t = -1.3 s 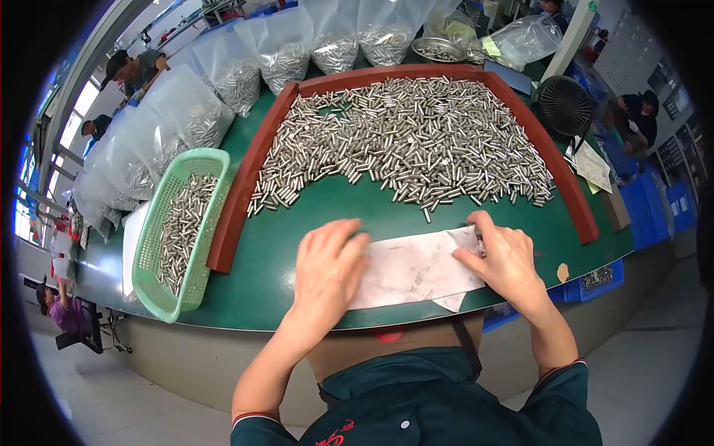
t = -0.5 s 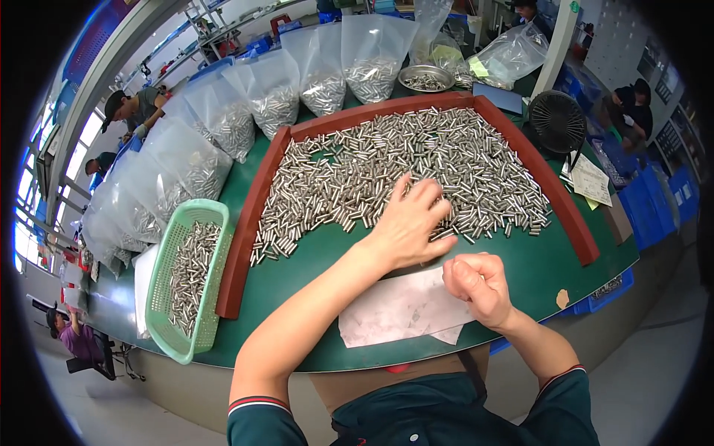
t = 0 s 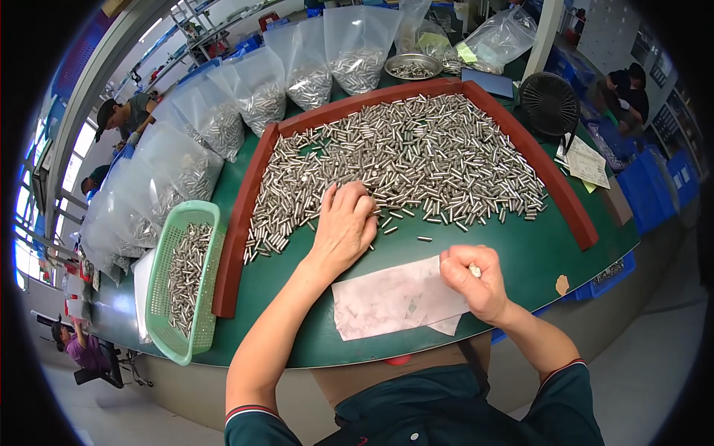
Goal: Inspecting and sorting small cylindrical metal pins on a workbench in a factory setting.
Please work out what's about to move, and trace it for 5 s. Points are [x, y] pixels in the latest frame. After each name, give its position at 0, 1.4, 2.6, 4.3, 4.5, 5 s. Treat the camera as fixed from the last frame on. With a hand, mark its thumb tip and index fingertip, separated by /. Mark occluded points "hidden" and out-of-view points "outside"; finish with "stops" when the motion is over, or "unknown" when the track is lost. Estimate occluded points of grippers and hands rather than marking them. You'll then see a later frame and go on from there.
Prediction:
small metal hand tool: [474, 271] hidden [480, 187] hidden hidden [438, 254]
small metal pin: hidden hidden hidden [368, 263] [395, 285] [395, 283]
left hand: [369, 220]/[370, 207] [389, 214]/[391, 209] [387, 74]/[388, 67] [370, 268]/[365, 264] [387, 292]/[386, 285] [386, 290]/[384, 285]
right hand: [439, 264]/[454, 284] [471, 169]/[475, 202] [434, 241]/[462, 243] [389, 243]/[395, 251] [405, 238]/[417, 269] [427, 226]/[436, 260]

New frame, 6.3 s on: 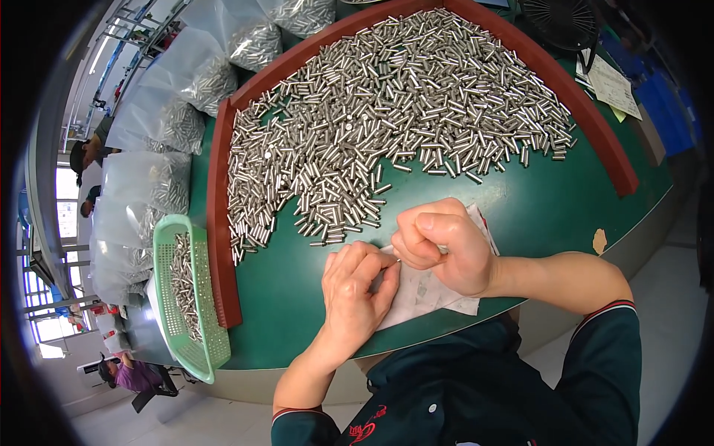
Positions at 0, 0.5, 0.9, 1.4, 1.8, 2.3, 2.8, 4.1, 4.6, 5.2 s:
small metal hand tool: [442, 249] [441, 250] [440, 249] [440, 247] [439, 245] [441, 245] [441, 240] [449, 235] hidden hidden
small metal pin: [397, 261] [396, 260] [392, 260] [386, 258] [358, 245] [357, 240] hidden hidden hidden hidden
left hand: [390, 268]/[387, 267] [390, 268]/[387, 266] [389, 271]/[387, 269] [380, 267]/[375, 258] [348, 244]/[364, 232] [357, 245]/[373, 232] [346, 244]/[337, 241] [392, 265]/[386, 264] stops
right hand: [414, 223]/[439, 257] [414, 225]/[439, 257] [410, 245]/[434, 271] [412, 239]/[431, 263] [414, 222]/[437, 252] [415, 220]/[438, 252] [417, 219]/[438, 248] [424, 209]/[444, 242] unknown

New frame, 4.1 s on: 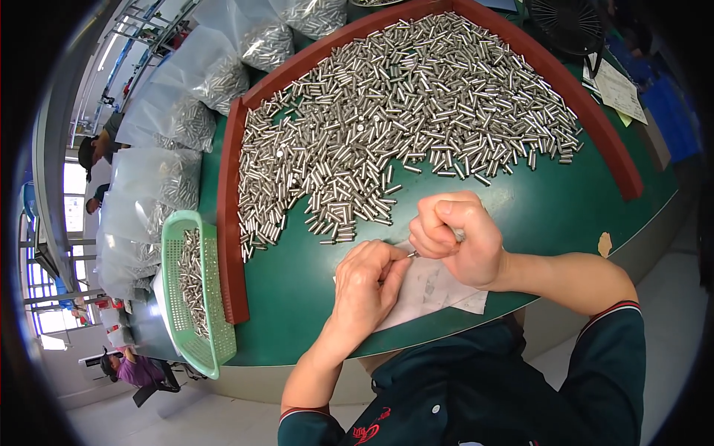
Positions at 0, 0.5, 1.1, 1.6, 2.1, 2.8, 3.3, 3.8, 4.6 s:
small metal pin: [409, 255] [411, 255] [411, 256] [411, 256] [396, 252] [374, 246] [353, 242] hidden hidden
left hand: [401, 264]/[396, 263] [402, 263]/[397, 265] [402, 263]/[397, 265] [402, 264]/[398, 266] [401, 264]/[396, 266] [363, 242]/[374, 238] [336, 232]/[358, 234] [342, 249]/[335, 243] [383, 252]/[378, 247]

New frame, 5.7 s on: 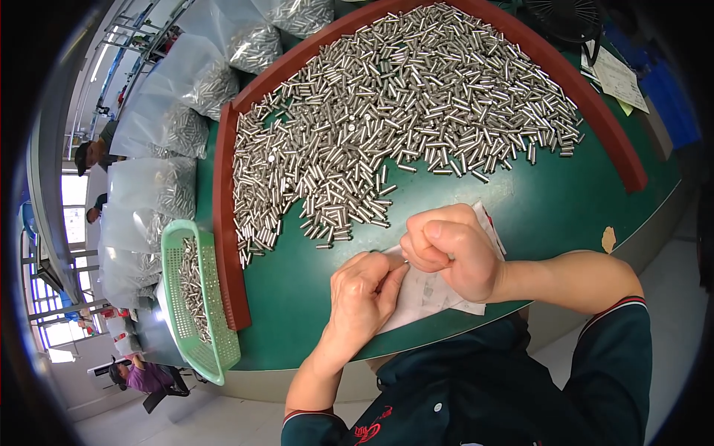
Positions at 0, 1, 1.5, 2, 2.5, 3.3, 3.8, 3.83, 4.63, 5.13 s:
small metal pin: [406, 262] [353, 239] hidden hidden hidden hidden hidden hidden hidden hidden
small metal pin: hidden hidden hidden [401, 257] [400, 259] [377, 250] [362, 244] [361, 244] hidden hidden
left hand: [398, 270]/[395, 271] [342, 236]/[361, 230] [378, 230]/[363, 235] [388, 268]/[386, 267] [388, 269]/[385, 269] [385, 266]/[379, 271] [353, 247]/[362, 237] [352, 246]/[361, 237] [353, 238]/[328, 250] [390, 271]/[385, 270]
right hand: [421, 232]/[447, 260] [426, 226]/[448, 254] [424, 229]/[446, 256] [426, 218]/[448, 248] [419, 227]/[444, 253] [410, 236]/[433, 266] [416, 227]/[438, 255] [416, 227]/[439, 254] [417, 225]/[439, 253] [423, 220]/[446, 249]

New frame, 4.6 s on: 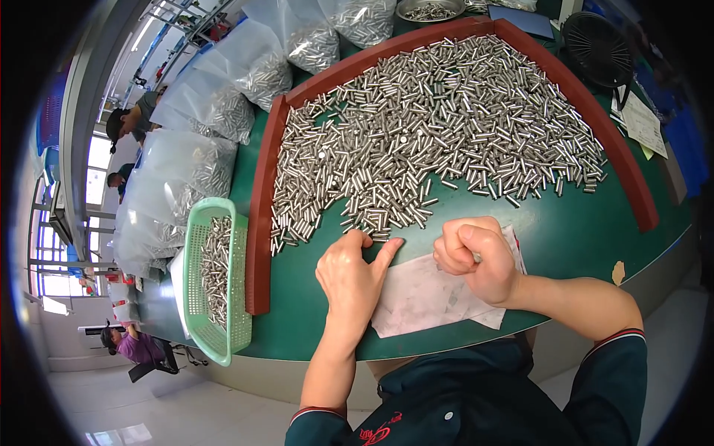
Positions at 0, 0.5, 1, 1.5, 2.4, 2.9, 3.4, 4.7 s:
small metal pin: hidden [432, 270] [431, 270] [422, 265] [402, 255] [389, 250] hidden hidden
left hand: [389, 243]/[363, 250] [419, 278]/[415, 276] [420, 278]/[417, 276] [421, 276]/[416, 278] [392, 249]/[408, 245] [380, 244]/[401, 240] [360, 254]/[344, 250] [337, 236]/[326, 242]

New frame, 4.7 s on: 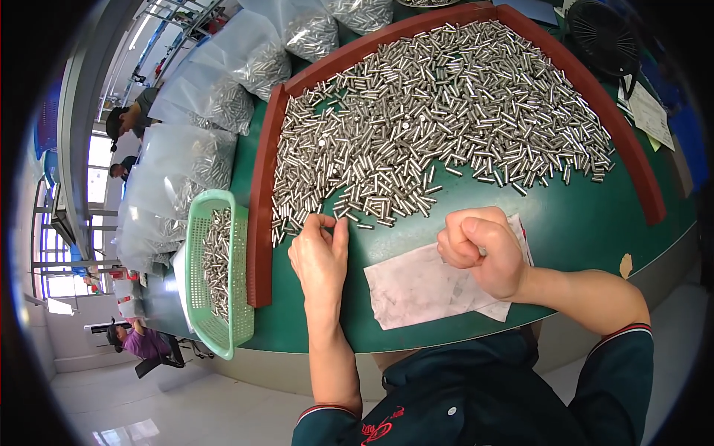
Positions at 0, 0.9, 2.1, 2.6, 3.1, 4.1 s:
small metal pin: hidden [436, 264] [409, 245] [404, 239] hidden hidden
left hand: [339, 224]/[328, 230] [424, 272]/[419, 273] [400, 244]/[412, 234] [385, 231]/[404, 235] [336, 228]/[323, 239] [419, 270]/[415, 269]

